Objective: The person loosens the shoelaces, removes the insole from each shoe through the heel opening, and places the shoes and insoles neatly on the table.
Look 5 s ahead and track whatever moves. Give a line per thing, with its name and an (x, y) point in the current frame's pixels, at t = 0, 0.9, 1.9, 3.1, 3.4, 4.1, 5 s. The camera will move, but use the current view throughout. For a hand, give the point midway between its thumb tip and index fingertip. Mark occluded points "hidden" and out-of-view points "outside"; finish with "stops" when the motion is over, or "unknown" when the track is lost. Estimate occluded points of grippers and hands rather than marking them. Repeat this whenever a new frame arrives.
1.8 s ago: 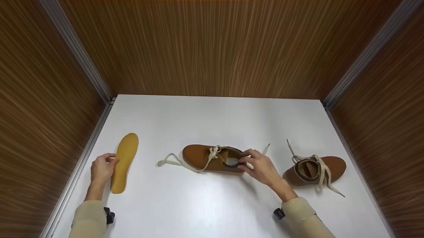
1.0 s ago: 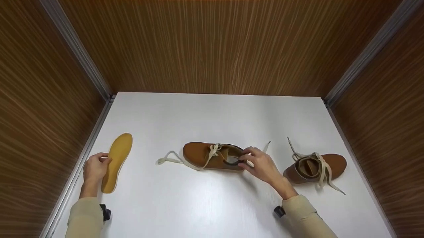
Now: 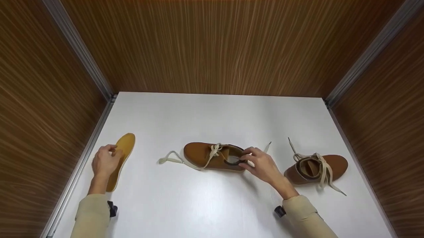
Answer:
brown shoe with long untied laces: (216, 157) (216, 157) (216, 156) (218, 156) (220, 156) (224, 155) (228, 154)
left hand: (123, 147) (161, 149) (181, 156) (197, 150) (200, 147) (207, 141) (215, 135)
right hand: (243, 161) (243, 162) (243, 161) (245, 163) (246, 165) (247, 168) (245, 172)

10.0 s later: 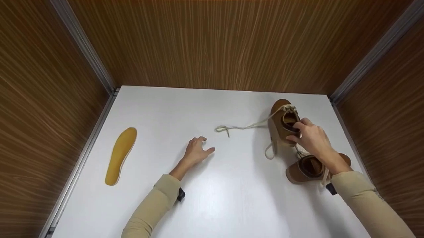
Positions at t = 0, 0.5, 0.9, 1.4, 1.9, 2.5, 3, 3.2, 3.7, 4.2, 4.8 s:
brown shoe with long untied laces: (285, 122) (291, 126) stops
brown shoe with bow-tied laces: (318, 168) (318, 168) (318, 168) (318, 168) (318, 168) (319, 168) (318, 168) (317, 169) (310, 170) (305, 171) (296, 171)
cream shoelace tied in a bow: (326, 173) (326, 173) (326, 173) (326, 173) (326, 173) (326, 161) (325, 162) (323, 162) (318, 164) (312, 164) (304, 164)
left hand: (214, 143) (225, 145) (244, 149) (276, 159) (297, 163) (308, 167) (307, 168) (305, 168) (299, 170) (291, 171) (281, 172)
right hand: (295, 132) (302, 130) (302, 135) (304, 138) (320, 144) (334, 156) (333, 160) (332, 160) (325, 159) (317, 160) (308, 160)

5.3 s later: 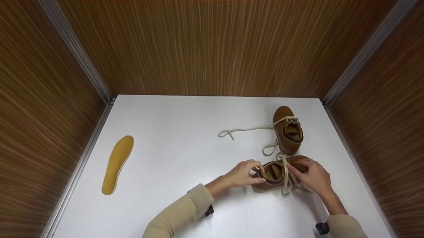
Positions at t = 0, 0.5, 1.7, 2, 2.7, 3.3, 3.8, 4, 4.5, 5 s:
brown shoe with bow-tied laces: (282, 174) (272, 173) (254, 171) (251, 171) (251, 170) (251, 170) (249, 169) (248, 170) (245, 174) (244, 176)
cream shoelace tied in a bow: (286, 164) (276, 163) (258, 160) (255, 160) (255, 163) (255, 162) (253, 161) (251, 161) (249, 165) (248, 167)
left hand: (268, 176) (258, 175) (240, 174) (237, 173) (246, 159) (247, 160) (244, 161) (243, 162) (242, 168) (241, 170)
right hand: (293, 163) (284, 162) (265, 160) (261, 160) (261, 164) (259, 168) (256, 166) (256, 166) (254, 170) (253, 172)

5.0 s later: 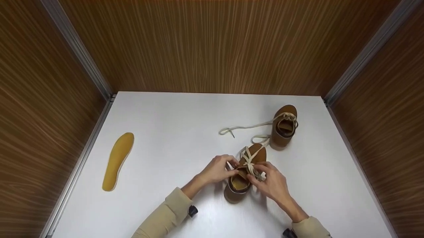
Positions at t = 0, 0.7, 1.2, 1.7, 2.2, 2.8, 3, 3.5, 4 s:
brown shoe with bow-tied laces: (245, 173) (245, 173) (245, 173) (245, 173) (246, 173) (243, 174) (241, 174) (236, 174) (235, 173)
cream shoelace tied in a bow: (249, 165) (250, 164) (250, 165) (250, 165) (250, 165) (247, 165) (244, 165) (237, 165) (237, 165)
left hand: (242, 167) (253, 161) (253, 165) (251, 166) (249, 165) (246, 165) (243, 165) (237, 166) (235, 165)
right hand: (254, 170) (261, 156) (276, 140) (284, 134) (288, 133) (299, 135) (300, 135) (300, 138) (295, 139)

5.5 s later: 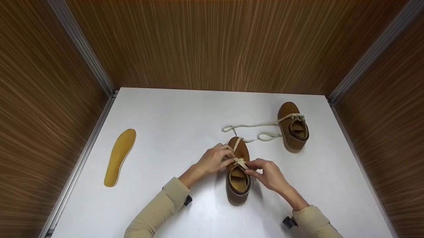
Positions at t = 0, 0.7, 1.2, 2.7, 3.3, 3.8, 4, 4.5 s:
left hand: (238, 158) (233, 158) (229, 161) (216, 160) (211, 162) (209, 162) (209, 162) (205, 162)
right hand: (248, 167) (251, 165) (247, 162) (266, 163) (270, 164) stops

